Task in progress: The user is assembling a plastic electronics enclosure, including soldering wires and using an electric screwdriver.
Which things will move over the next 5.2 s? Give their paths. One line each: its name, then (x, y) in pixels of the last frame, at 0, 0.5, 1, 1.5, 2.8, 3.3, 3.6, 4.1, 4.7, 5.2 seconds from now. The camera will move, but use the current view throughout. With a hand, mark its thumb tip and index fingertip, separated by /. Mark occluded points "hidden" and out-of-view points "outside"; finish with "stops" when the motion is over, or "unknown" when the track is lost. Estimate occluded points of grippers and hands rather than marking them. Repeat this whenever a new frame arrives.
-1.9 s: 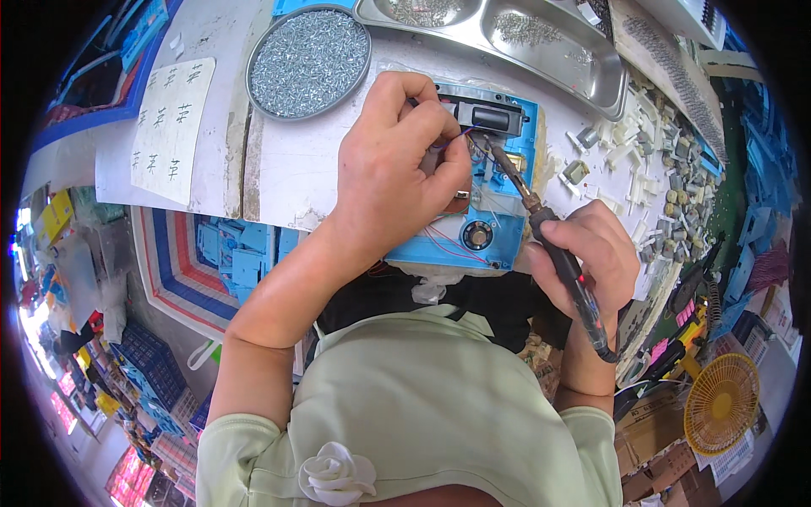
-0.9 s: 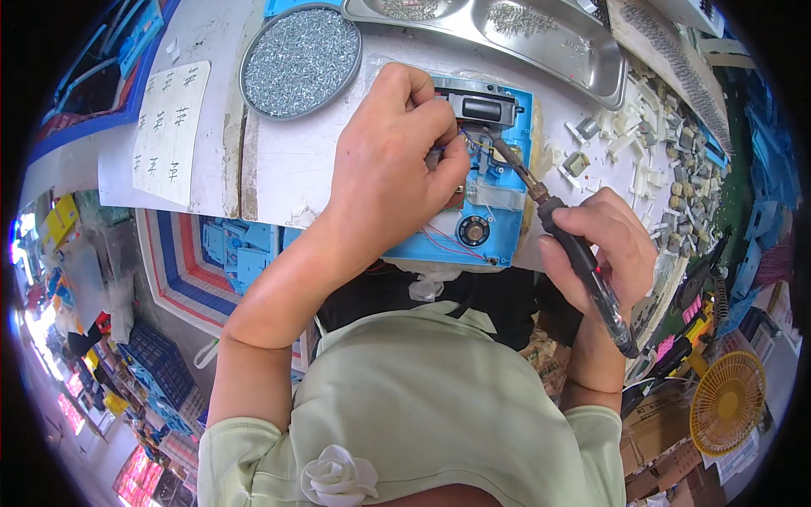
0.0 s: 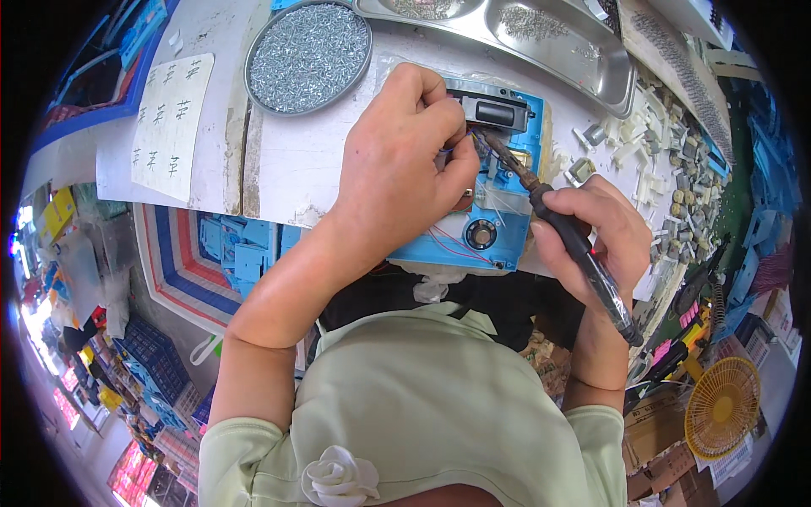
black soldering iron: (555, 218) (559, 216) (580, 238) (629, 237) (579, 286) (568, 286) (571, 281) (601, 280) (579, 286) (574, 286)
left hand: (461, 142)/(451, 138) (459, 136)/(450, 133) (462, 140)/(449, 138) (494, 160)/(499, 144) (463, 215)/(478, 207) (461, 215)/(478, 207) (460, 214)/(477, 206) (459, 218)/(482, 210) stops
right hand: (534, 219)/(550, 194) (535, 222)/(555, 193) (557, 248)/(585, 221) (606, 246)/(642, 223) (564, 294)/(580, 269) (549, 291)/(561, 267) (555, 285)/(568, 256) (592, 297)/(612, 263) (563, 294)/(579, 264) (553, 288)/(568, 261)

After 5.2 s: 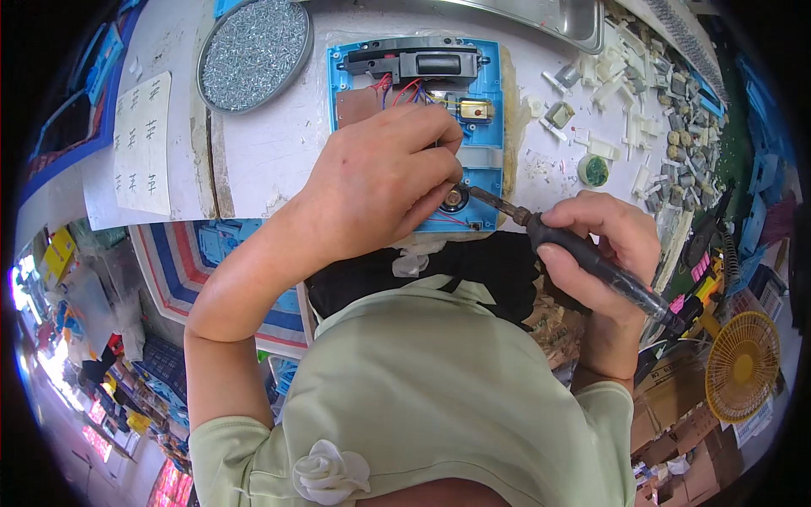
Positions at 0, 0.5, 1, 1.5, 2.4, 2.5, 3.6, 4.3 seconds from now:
black soldering iron: (563, 242) (714, 301) (720, 342) hidden hidden hidden hidden hidden
left hand: (433, 186)/(447, 174) (427, 184)/(438, 170) (417, 174)/(431, 163) (419, 180)/(437, 170) (443, 141)/(470, 119) (443, 141)/(470, 119) (443, 106)/(452, 87) (402, 124)/(432, 105)
right hand: (540, 247)/(552, 215) (720, 304)/(726, 288) (728, 335)/(728, 331) (653, 238)/(666, 220) (491, 115)/(510, 107) (489, 115)/(508, 105) (475, 126)/(492, 122) unknown

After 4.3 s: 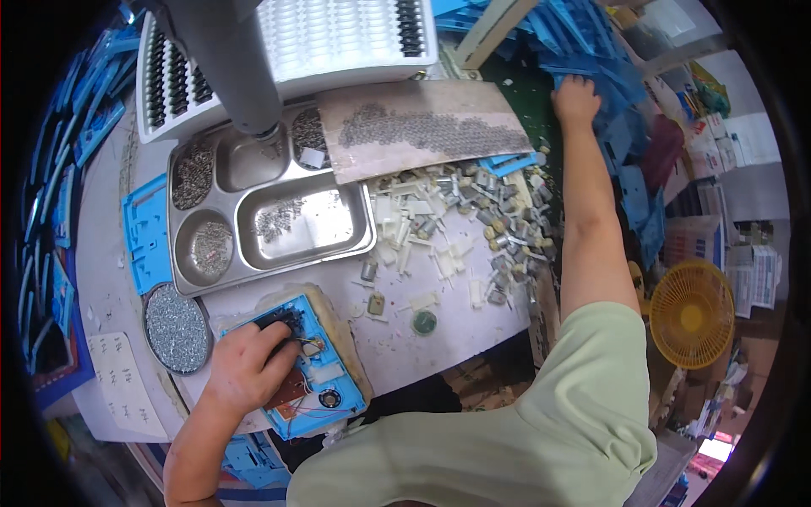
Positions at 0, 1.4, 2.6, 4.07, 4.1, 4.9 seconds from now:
blue enclosure cover: hidden (233, 370) (291, 368) stops
left hand: (283, 360)/(292, 344) (199, 388)/(218, 342) (287, 415)/(257, 385) (169, 333)/(165, 333) (171, 335)/(167, 335) (221, 382)/(216, 382)
right hand: (561, 93)/(569, 79) (313, 376)/(264, 331) (350, 384)/(317, 348) (266, 276)/(268, 267) (288, 277)/(291, 268) (336, 339)/(325, 326)

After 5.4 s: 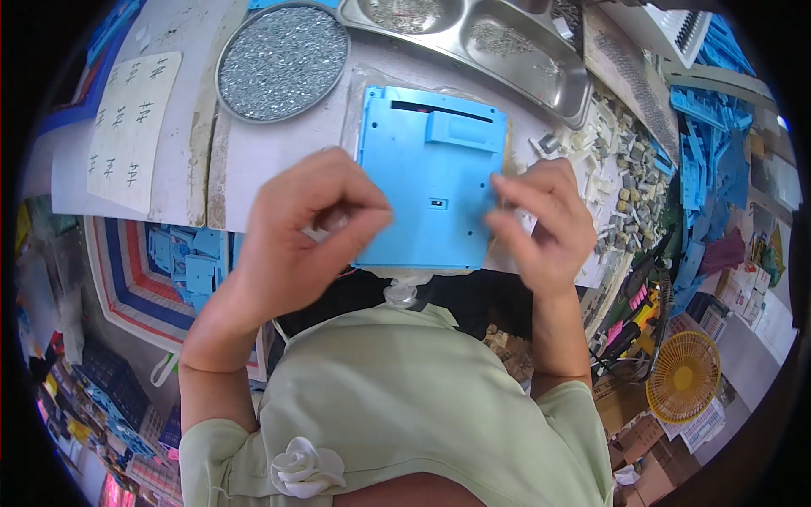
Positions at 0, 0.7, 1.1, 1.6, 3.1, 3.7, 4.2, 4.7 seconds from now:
gray electric screwdriver: hidden hidden hidden hidden hidden (649, 365) (662, 298) (643, 369)
left hand: (379, 215)/(373, 214) (332, 193)/(326, 192) (328, 161)/(322, 152) (374, 125)/(366, 115) (317, 111)/(314, 100) (442, 270)/(451, 256) (321, 79)/(310, 58) (281, 44)/(267, 41)
right hand: (480, 218)/(488, 184) (506, 208)/(520, 195) (477, 234)/(487, 227) (490, 236)/(499, 224) unknown

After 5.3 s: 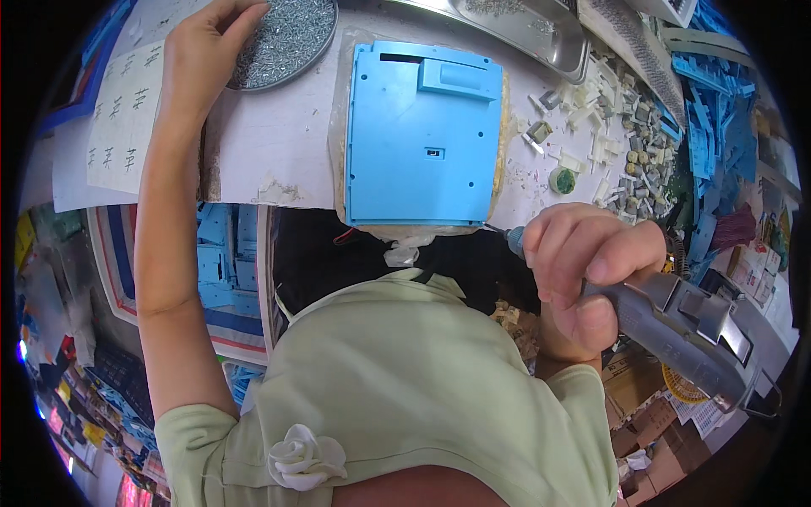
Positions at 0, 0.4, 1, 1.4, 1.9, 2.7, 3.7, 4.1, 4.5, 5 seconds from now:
gray electric screwdriver: (640, 311) (622, 318) (588, 330) (540, 305) (548, 234) (639, 30) (670, 226) (683, 213) (662, 200) outside
left hand: (251, 18)/(252, 14) (252, 28)/(250, 30) (424, 177)/(409, 158) (421, 178)/(402, 158) (420, 178)/(397, 166) (414, 187)/(404, 169) (413, 195)/(389, 177) (411, 189)/(389, 171) (414, 185)/(389, 172) (388, 181)/(358, 175)
right hand: (577, 327)/(604, 267) (571, 334)/(594, 265) (536, 319)/(577, 280) (519, 315)/(553, 284) (521, 296)/(562, 245) (558, 16)/(568, 24) (634, 463)/(663, 269) (653, 449)/(686, 265) (649, 442)/(676, 241) outside

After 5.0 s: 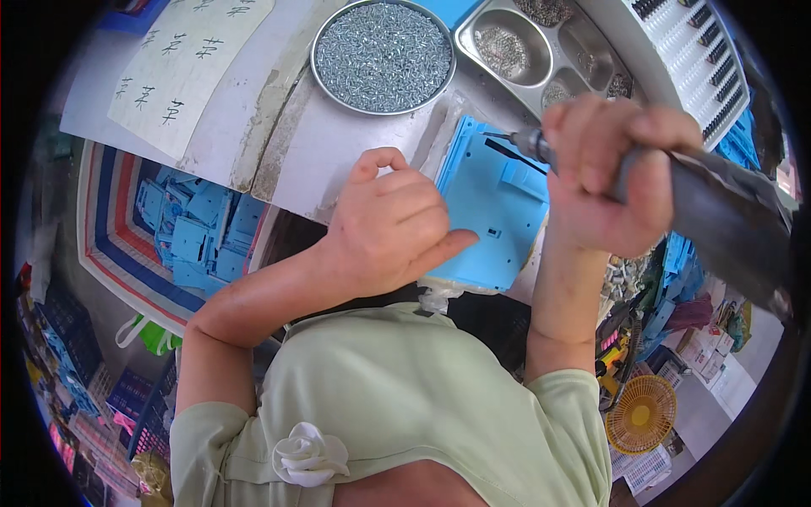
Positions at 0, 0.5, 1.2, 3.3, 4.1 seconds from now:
gray electric screwdriver: (678, 196) (640, 143) (625, 172) (550, 394) (658, 334)
left hand: (449, 242)/(431, 233) (459, 238)/(450, 236) (457, 232)/(456, 227) (390, 241)/(424, 200) (482, 250)/(513, 237)
right hand: (663, 187)/(649, 129) (579, 111)/(571, 93) (537, 142)/(544, 128) (488, 408)/(512, 354) (648, 318)/(651, 285)

